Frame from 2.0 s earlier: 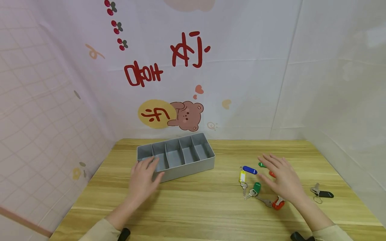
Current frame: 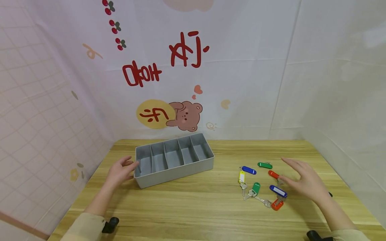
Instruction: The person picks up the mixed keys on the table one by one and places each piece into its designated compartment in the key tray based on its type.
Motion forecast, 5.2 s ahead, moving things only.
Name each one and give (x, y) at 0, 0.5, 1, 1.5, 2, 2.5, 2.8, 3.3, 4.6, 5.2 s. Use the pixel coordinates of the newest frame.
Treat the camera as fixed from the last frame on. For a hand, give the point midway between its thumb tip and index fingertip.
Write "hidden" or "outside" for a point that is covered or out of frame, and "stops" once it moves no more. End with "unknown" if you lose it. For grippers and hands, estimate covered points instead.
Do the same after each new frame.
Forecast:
gray five-compartment tray: (174, 159) (174, 159) (174, 160) (180, 167) (185, 174) (190, 181) (192, 183) stops
left hand: (134, 161) (135, 162) (136, 164) (140, 167) (145, 170) (149, 175) (150, 176) stops
right hand: (283, 169) (288, 169) (294, 168) (294, 171) (292, 171) (290, 172) (288, 172) (285, 174) (283, 179) (285, 175)

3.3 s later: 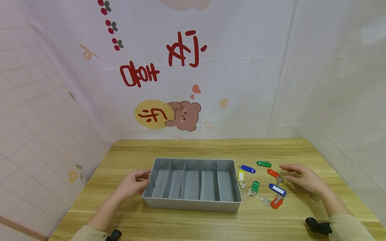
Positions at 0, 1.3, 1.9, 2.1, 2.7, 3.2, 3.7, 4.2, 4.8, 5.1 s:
key with red tag: (276, 175) (276, 175) (277, 175) (279, 175) (280, 171) (280, 170) (277, 168) (271, 165) (264, 163) (260, 162)
right hand: (284, 172) (282, 177) (284, 173) (285, 171) (284, 168) (283, 166) (281, 163) (276, 161) (268, 158) (264, 157)

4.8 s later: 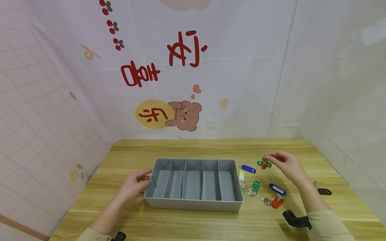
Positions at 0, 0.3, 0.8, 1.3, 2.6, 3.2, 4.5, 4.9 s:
key with red tag: (264, 163) (260, 162) (253, 159) (242, 158) (213, 162) (203, 163) (176, 169) (169, 168)
right hand: (268, 158) (264, 157) (255, 154) (245, 153) (212, 156) (202, 158) (174, 164) (166, 163)

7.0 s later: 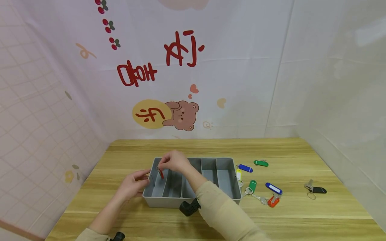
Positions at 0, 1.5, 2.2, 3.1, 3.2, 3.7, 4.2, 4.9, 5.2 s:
right hand: (158, 168) (160, 167) (170, 168) (189, 171) (192, 171) (208, 171) (226, 171) (242, 175) (250, 178)

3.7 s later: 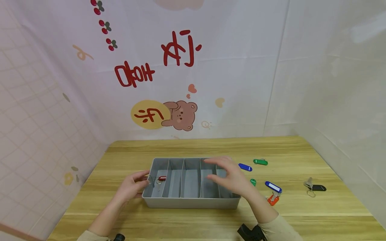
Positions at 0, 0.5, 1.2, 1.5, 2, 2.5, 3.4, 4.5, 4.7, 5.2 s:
right hand: (207, 171) (225, 171) (241, 175) (249, 177) (261, 182) (268, 190) (270, 201) (269, 203) stops

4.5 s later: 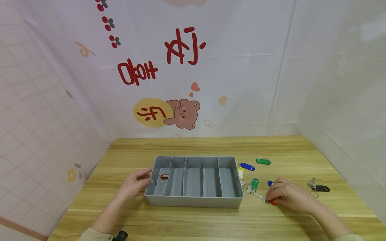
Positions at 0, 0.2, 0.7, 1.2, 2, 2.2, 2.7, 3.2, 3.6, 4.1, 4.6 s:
key with red tag: (269, 202) (269, 201) (270, 203) (269, 203) (269, 203) (268, 201) (268, 197) (266, 194) (268, 194) (269, 191) (269, 185)
right hand: (272, 203) (271, 203) (271, 204) (269, 203) (270, 202) (270, 201) (272, 193) (271, 190) (272, 188) (272, 185) (272, 179)

